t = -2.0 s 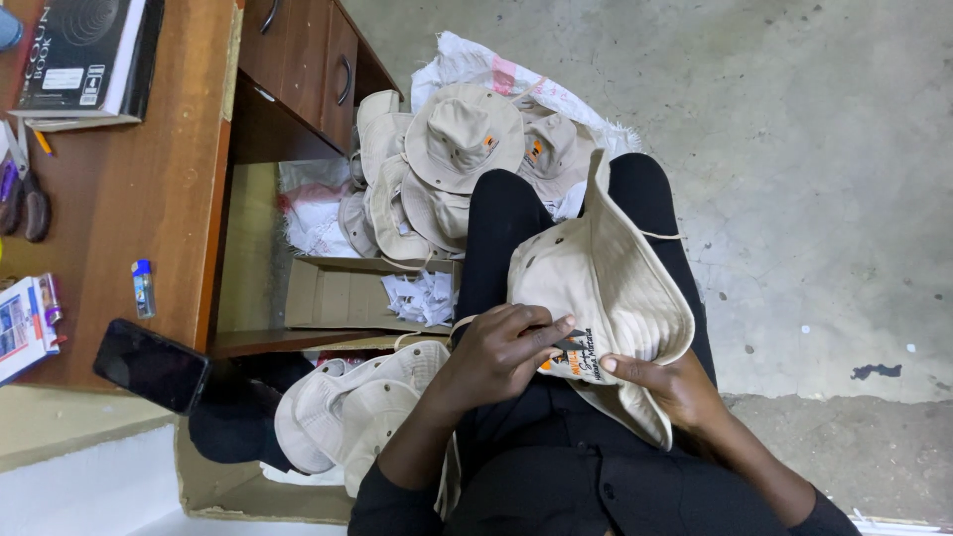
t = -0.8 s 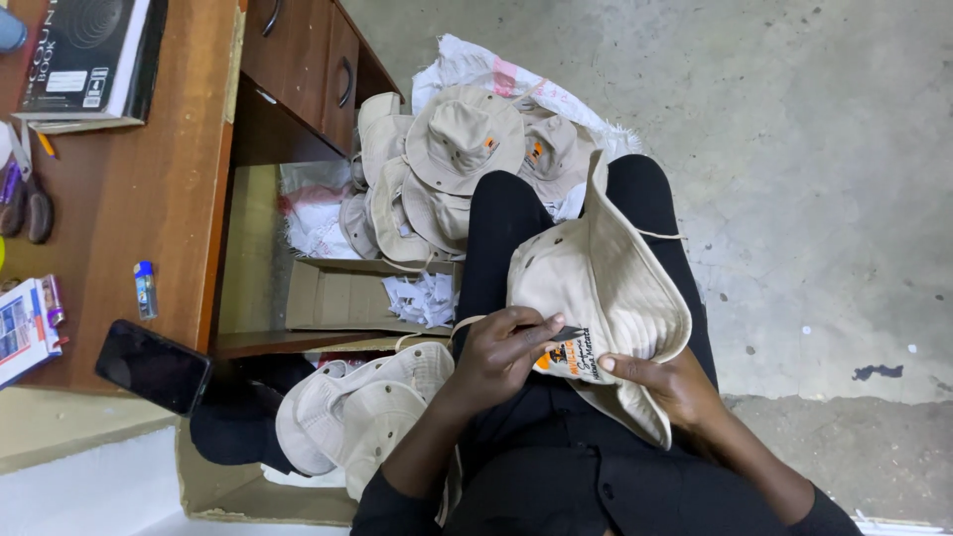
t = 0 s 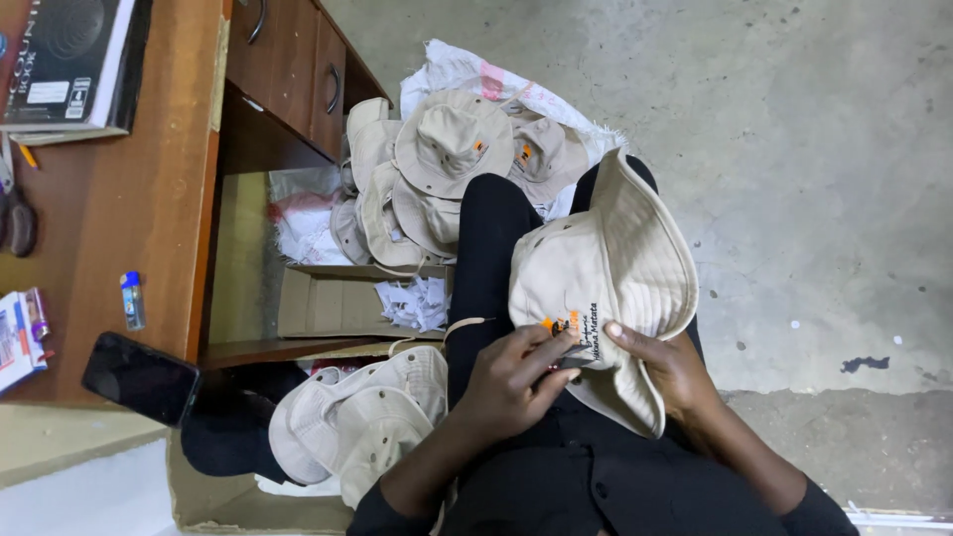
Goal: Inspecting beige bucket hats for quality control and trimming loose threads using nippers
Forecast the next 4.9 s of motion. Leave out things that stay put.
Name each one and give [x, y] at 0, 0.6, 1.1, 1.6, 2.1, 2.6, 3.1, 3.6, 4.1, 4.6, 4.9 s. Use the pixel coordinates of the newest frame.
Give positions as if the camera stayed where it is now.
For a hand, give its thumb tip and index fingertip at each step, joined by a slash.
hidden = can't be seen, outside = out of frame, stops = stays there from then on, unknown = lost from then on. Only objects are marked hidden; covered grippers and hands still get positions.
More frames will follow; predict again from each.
beige bucket hat with orange logo: [603, 290] [602, 290] [600, 290] [605, 289] [601, 288] [602, 290] [601, 290] [610, 285] [611, 286] [626, 292] [624, 271]
left hand: [576, 367]/[577, 330] [582, 357]/[584, 328] [579, 356]/[583, 329] [589, 357]/[588, 328] [580, 352]/[586, 334] [581, 348]/[585, 325] [582, 350]/[590, 336] [562, 382]/[596, 374] [548, 348]/[565, 317] [583, 381]/[613, 383] [614, 398]/[637, 375]
right hand: [601, 331]/[599, 300] [600, 329]/[600, 297] [598, 329]/[597, 296] [600, 325]/[600, 291] [598, 326]/[598, 291] [599, 332]/[601, 293] [605, 331]/[604, 294] [613, 309]/[613, 273] [637, 313]/[612, 310] [666, 314]/[608, 294] [662, 282]/[609, 272]

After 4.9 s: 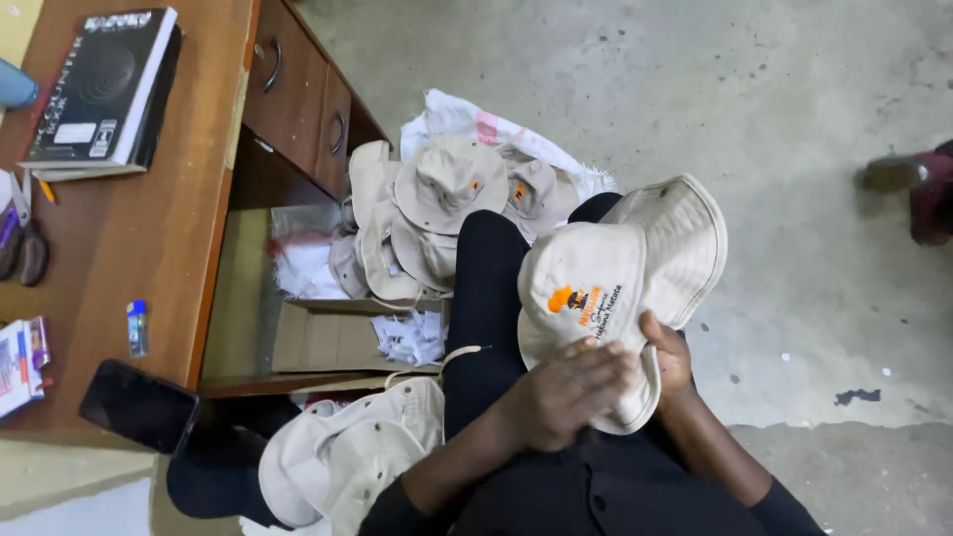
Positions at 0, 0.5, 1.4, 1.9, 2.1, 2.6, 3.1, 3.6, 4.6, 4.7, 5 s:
beige bucket hat with orange logo: [618, 295] [618, 297] [608, 301] [606, 300] [608, 298] [610, 299] [589, 251] [568, 273] [565, 286] stops
red-handled thread nippers: hidden hidden hidden [546, 331] [559, 335] [567, 335] [544, 317] [526, 304] [516, 327] [514, 329] [501, 319]
left hand: [613, 413]/[634, 390] [549, 334]/[564, 310] [479, 303]/[476, 273] [554, 339]/[533, 286] [572, 353]/[543, 302] [573, 349]/[568, 321] [523, 343]/[517, 308] [539, 307]/[538, 299] [533, 323]/[520, 325] [532, 320]/[523, 325] [524, 315]/[522, 319]
right hand: [655, 305]/[604, 296] [648, 311]/[601, 309] [646, 311]/[607, 305] [623, 314]/[617, 298] [638, 315]/[636, 302] [635, 322]/[641, 304] [620, 315]/[627, 301] [557, 395]/[546, 366] [594, 293]/[597, 286] [600, 294]/[602, 287] [586, 316]/[605, 262]

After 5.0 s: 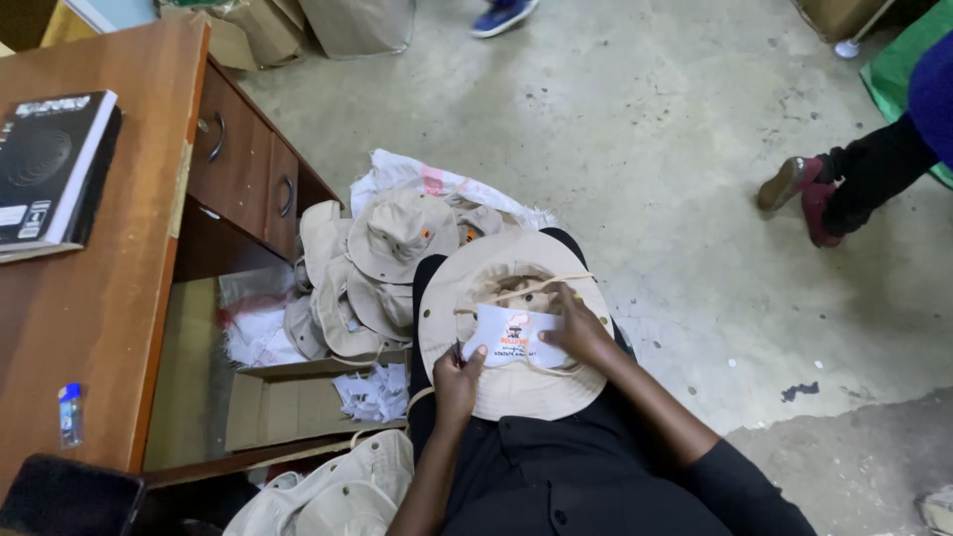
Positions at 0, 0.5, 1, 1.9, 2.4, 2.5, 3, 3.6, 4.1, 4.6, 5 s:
red-handled thread nippers: [459, 354] [458, 360] [337, 355] [113, 346] [118, 371] stops
white embroidery backing paper: [515, 337] [520, 335] [514, 338] [499, 348] [506, 343] [505, 341] [496, 339] [490, 342] [487, 350] [481, 342] [494, 353]
left hand: [481, 348]/[480, 353] [480, 348]/[478, 360] [429, 340]/[420, 330] [118, 343]/[110, 346] [483, 349]/[466, 344] [478, 341]/[466, 339] [463, 327]/[468, 334] [462, 338]/[460, 349] [448, 333]/[459, 354] [466, 332]/[464, 327] [468, 328]/[467, 324]
right hand: [539, 342]/[549, 289] [581, 247]/[606, 235] [508, 332]/[504, 310] [500, 331]/[500, 329] [492, 326]/[492, 328] [492, 322]/[492, 326] [494, 316]/[491, 321] [492, 319]/[487, 325] [475, 334]/[474, 299] [465, 331]/[477, 302] [467, 312]/[466, 306]

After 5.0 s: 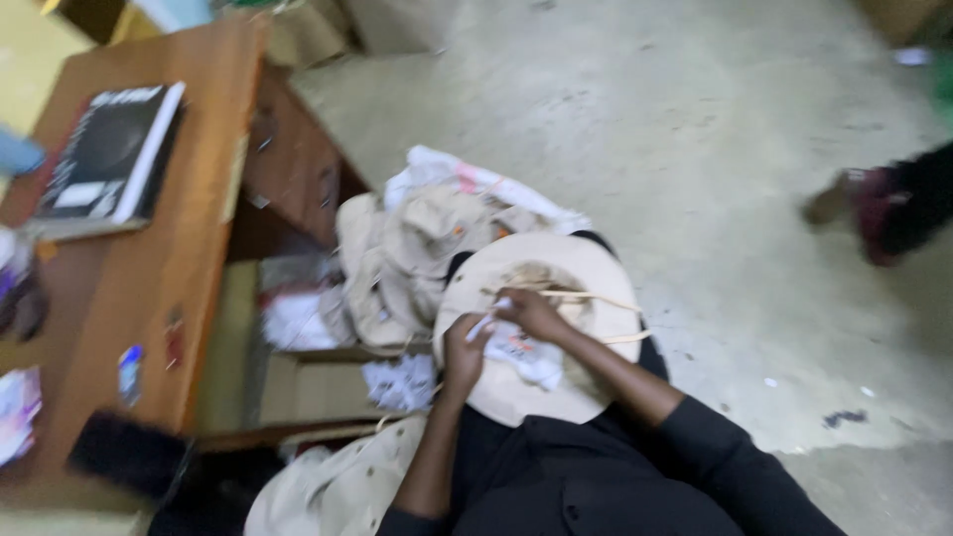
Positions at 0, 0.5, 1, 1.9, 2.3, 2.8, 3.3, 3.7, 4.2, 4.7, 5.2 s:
left hand: [494, 324]/[493, 320] [497, 327]/[494, 319] [492, 353]/[495, 358] [512, 341]/[491, 321] [503, 340]/[507, 331] [503, 321]/[492, 321] [529, 337]/[517, 325] [526, 343]/[523, 339] [511, 345]/[511, 339] [530, 340]/[518, 331] [533, 346]/[522, 335]
right hand: [494, 308]/[493, 302] [497, 308]/[500, 320] [499, 294]/[498, 302] [515, 293]/[512, 298] [496, 311]/[495, 318] [501, 316]/[495, 313] [515, 313]/[522, 319] [523, 309]/[528, 309] [641, 236]/[642, 236] [547, 325]/[546, 322] [530, 328]/[534, 339]

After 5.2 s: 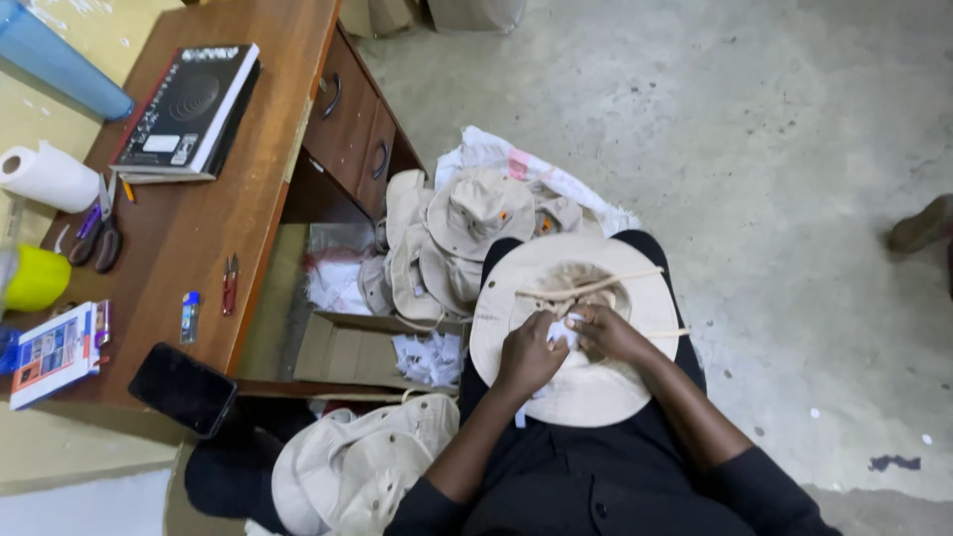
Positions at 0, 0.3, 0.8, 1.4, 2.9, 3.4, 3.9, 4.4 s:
beige bucket hat with orange logo: [573, 328] [573, 330] [578, 307] [565, 310] [347, 479] stops
white embroidery backing paper: [560, 337] [567, 331] [565, 406] [563, 303] [467, 337] [423, 300] [347, 207] [347, 207]
beige bucket hat: [411, 280] [411, 280] [411, 280] [411, 280] [411, 280] [411, 280] [411, 280] [404, 245]
left hand: [566, 343]/[556, 331] [568, 336]/[563, 334] [597, 429]/[615, 444] [575, 323]/[551, 305] [491, 340]/[492, 326] [458, 305]/[455, 302] [406, 267]/[387, 272] [402, 270]/[404, 273]
right hand: [565, 325]/[568, 337] [559, 315]/[567, 329] [580, 286]/[584, 293] [553, 269]/[565, 279] [544, 305]/[517, 315] [518, 298]/[508, 283] [499, 338]/[495, 302] [491, 315]/[489, 282]

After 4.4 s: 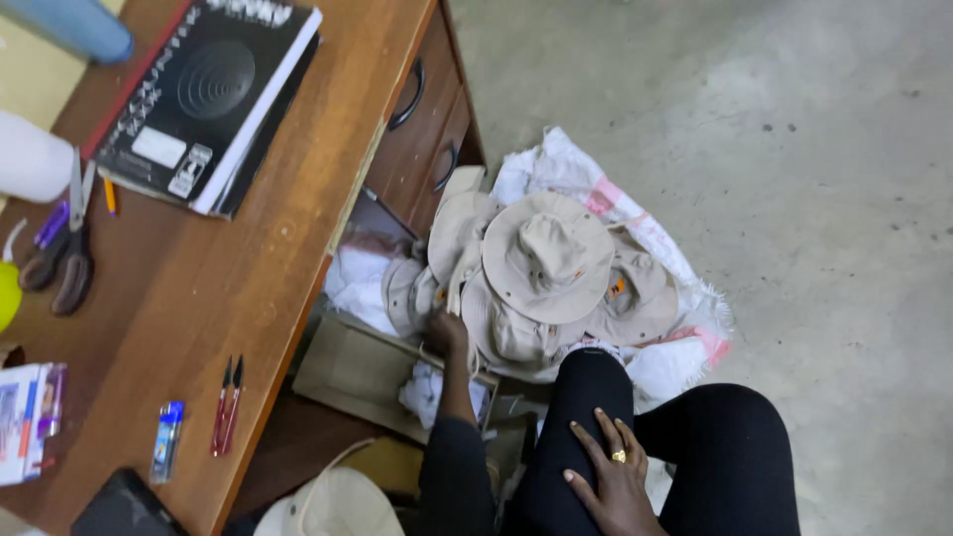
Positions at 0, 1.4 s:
beige bucket hat: [459, 290] [684, 429]
beige bucket hat: [546, 256] [561, 239]
left hand: [448, 315]/[449, 317] [569, 291]/[576, 281]
right hand: [566, 472]/[573, 424] [777, 450]/[755, 440]

